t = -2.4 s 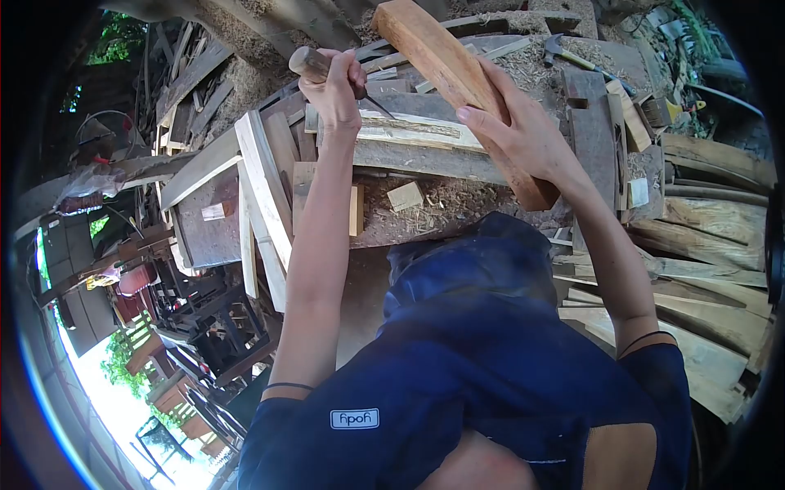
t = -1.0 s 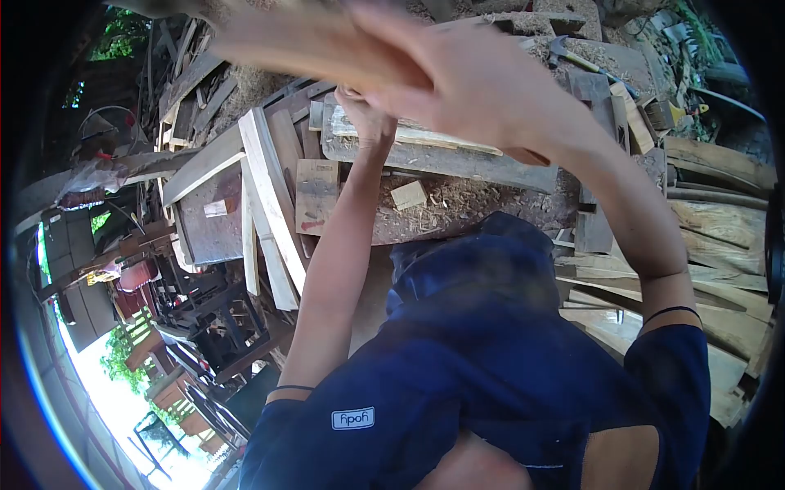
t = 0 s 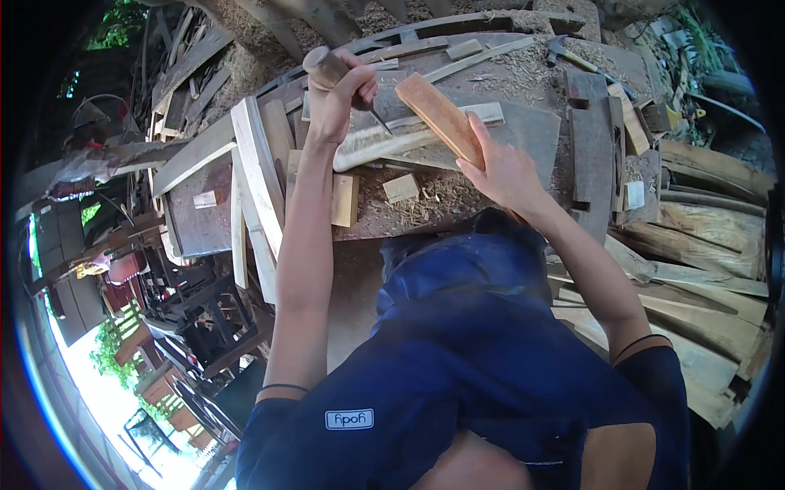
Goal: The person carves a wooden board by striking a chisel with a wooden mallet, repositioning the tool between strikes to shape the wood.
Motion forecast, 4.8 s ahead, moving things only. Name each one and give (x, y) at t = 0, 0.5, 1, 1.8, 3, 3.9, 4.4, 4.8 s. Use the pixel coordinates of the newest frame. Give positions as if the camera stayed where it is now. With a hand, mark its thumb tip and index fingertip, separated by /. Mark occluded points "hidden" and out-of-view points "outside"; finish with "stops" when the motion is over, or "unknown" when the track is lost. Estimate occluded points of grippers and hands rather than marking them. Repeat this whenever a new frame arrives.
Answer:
wooden-handled chisel: (351, 91) (373, 110) (334, 57) (366, 56) (337, 83) (359, 65) (366, 62) (348, 72)
reddish-brown wooden block mallet: (460, 137) (472, 143) (486, 122) (483, 92) (470, 155) (482, 134) (390, 21) (407, 57)
pale wooden board with carved groove: (415, 134) (406, 117) (416, 119) stops
left hand: (371, 67)/(359, 78) (383, 121)/(384, 85) (377, 60)/(366, 50) (386, 21)/(373, 36) (324, 44)/(316, 56) (377, 23)/(369, 40) (399, 42)/(385, 52) (400, 42)/(389, 46)
right hand: (467, 166)/(476, 116) (468, 160)/(485, 115) (481, 138)/(497, 96) (473, 104)/(490, 62) (468, 175)/(479, 131) (477, 147)/(490, 104) (404, 71)/outside (411, 82)/(399, 8)

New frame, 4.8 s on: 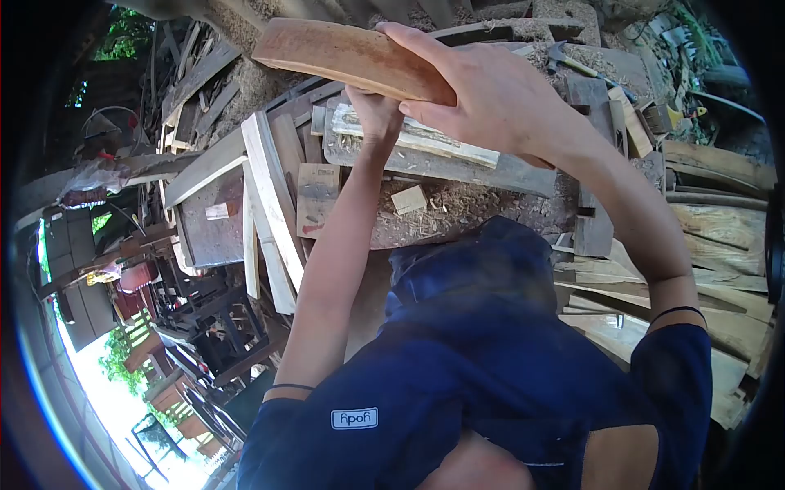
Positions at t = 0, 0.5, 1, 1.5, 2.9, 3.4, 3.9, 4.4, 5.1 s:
wooden-handled chisel: (353, 89) (337, 100) (375, 84) (380, 81) (377, 85) (374, 99) (355, 83) (359, 84) (361, 89)
reddish-brown wooden block mallet: (405, 76) (459, 96) (471, 91) (458, 54) (420, 44) (415, 78) (463, 85) (474, 67) (407, 58)
left hand: (400, 60)/(390, 64) (312, 61)/(310, 78) (396, 48)/(387, 62) (408, 62)/(398, 69) (410, 72)/(391, 79) (407, 87)/(376, 75) (371, 44)/(365, 59) (383, 50)/(382, 75) (387, 72)/(377, 71)
right hand: (409, 100)/(396, 29) (456, 122)/(470, 62) (465, 108)/(477, 51) (417, 68)/outside (409, 70)/(412, 7) (424, 116)/(409, 34) (458, 115)/(470, 43) (446, 69)/outside (407, 92)/(398, 24)

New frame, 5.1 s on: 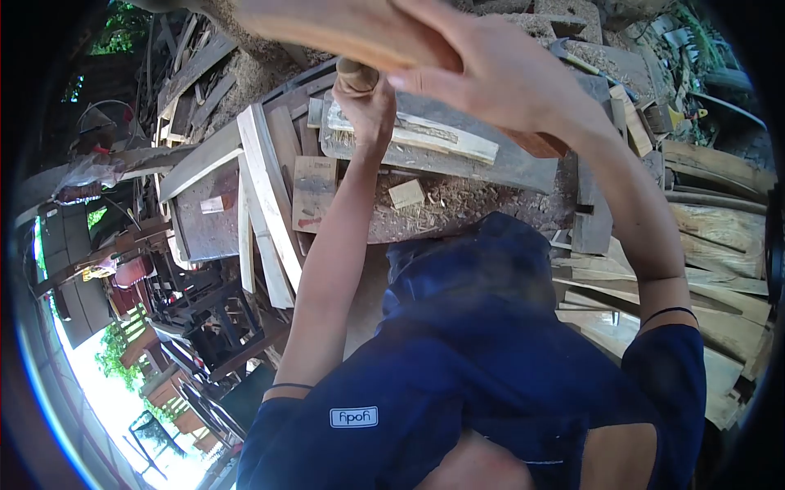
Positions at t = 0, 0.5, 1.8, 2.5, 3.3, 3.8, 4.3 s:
wooden-handled chisel: (361, 81) (333, 96) (341, 97) (342, 92) (352, 99) (343, 93) (367, 83)
reddish-brown wooden block mallet: (411, 49) (451, 75) (425, 71) (450, 92) (395, 77) (458, 90) (429, 44)
left hand: (389, 64)/(377, 62) (307, 53)/(313, 74) (333, 59)/(329, 68) (335, 49)/(331, 65) (379, 74)/(372, 79) (340, 51)/(337, 70) (392, 69)/(380, 71)
right hand: (410, 84)/(402, 14) (442, 104)/(454, 31) (429, 112)/(433, 33) (445, 122)/(458, 54) (406, 110)/(398, 30) (452, 116)/(467, 54) (387, 72)/outside

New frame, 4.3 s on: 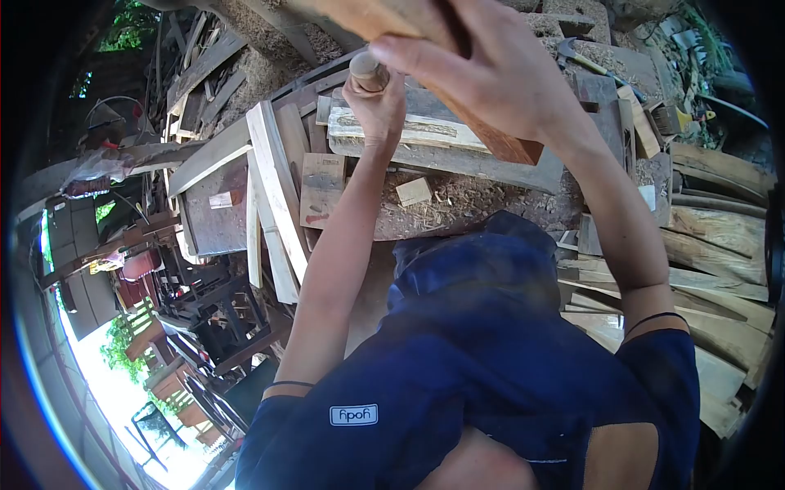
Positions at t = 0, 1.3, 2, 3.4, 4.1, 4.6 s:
wooden-handled chisel: (373, 81) (381, 89) (390, 94) (367, 97) (365, 91) (392, 87)
reddish-brown wooden block mallet: (429, 43) (474, 102) (403, 55) (381, 58) (465, 91) (482, 84)
left hand: (398, 68)/(386, 70) (396, 50)/(392, 68) (426, 80)/(390, 72) (369, 84)/(369, 77) (357, 46)/(356, 64) (411, 52)/(410, 68)
right hand: (388, 70)/outside (466, 124)/(484, 67) (416, 103)/(393, 12) (389, 95)/(363, 4) (460, 119)/(473, 46) (464, 111)/(472, 27)

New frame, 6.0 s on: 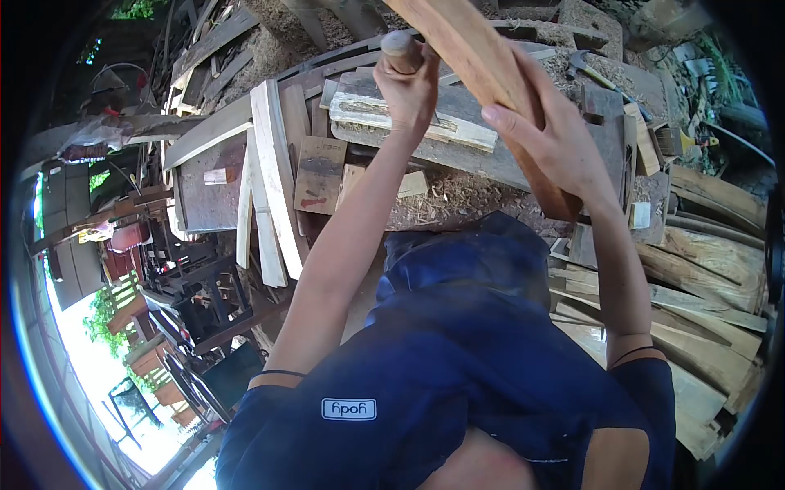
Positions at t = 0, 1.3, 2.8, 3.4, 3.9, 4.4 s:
wooden-handled chisel: (406, 69) (392, 72) (371, 71) (392, 58) (419, 63) (424, 69)
reddish-brown wooden block mallet: (500, 88) (506, 97) (507, 111) (507, 62) (506, 37) (452, 56)
left hand: (436, 38)/(430, 53) (413, 34)/(405, 48) (371, 25)/(368, 47) (419, 32)/(416, 50) (446, 43)/(437, 51) (452, 58)/(437, 55)
right hand: (488, 112)/(510, 48) (498, 121)/(521, 59) (501, 139)/(520, 88) (498, 86)/(515, 31) (487, 42)/outside (438, 83)/outside

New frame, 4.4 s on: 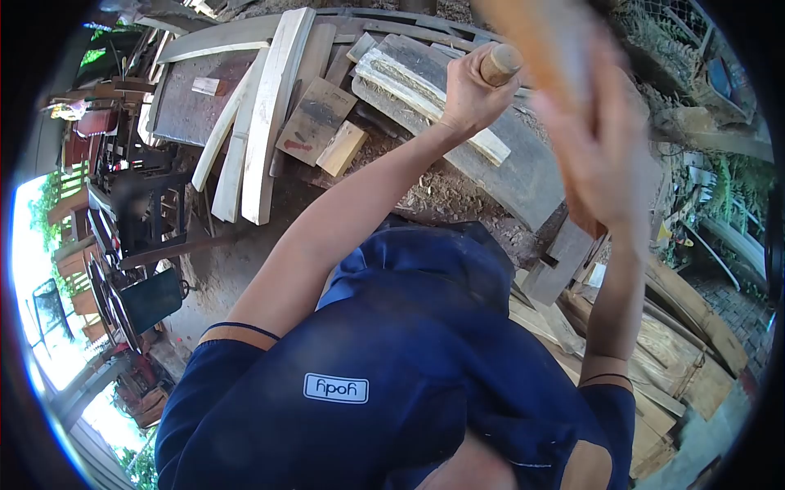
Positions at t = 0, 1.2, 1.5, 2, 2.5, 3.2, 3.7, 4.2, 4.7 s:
wooden-handled chisel: (494, 71) (489, 67) (486, 69) (407, 36) (420, 24) (441, 47) (411, 38) (443, 34) (425, 44)
reddish-brown wooden block mallet: (564, 86) (599, 75) (574, 77) (537, 101) (523, 84) (494, 62) (522, 97) (562, 70) (487, 62)
left hand: (526, 76)/(512, 66) (521, 66)/(510, 59) (515, 75)/(507, 65) outside/(418, 13) (450, 9)/(439, 24) (481, 43)/(474, 34) outside/(422, 16) (476, 26)/(467, 36) (467, 36)/(463, 39)
right hand: (541, 99)/(580, 25) (591, 65)/(622, 11) (537, 79)/outside (527, 128)/(557, 81) (513, 108)/(537, 63) (475, 78)/(498, 11) (511, 115)/(539, 71) (538, 48)/outside (466, 75)/(488, 12)

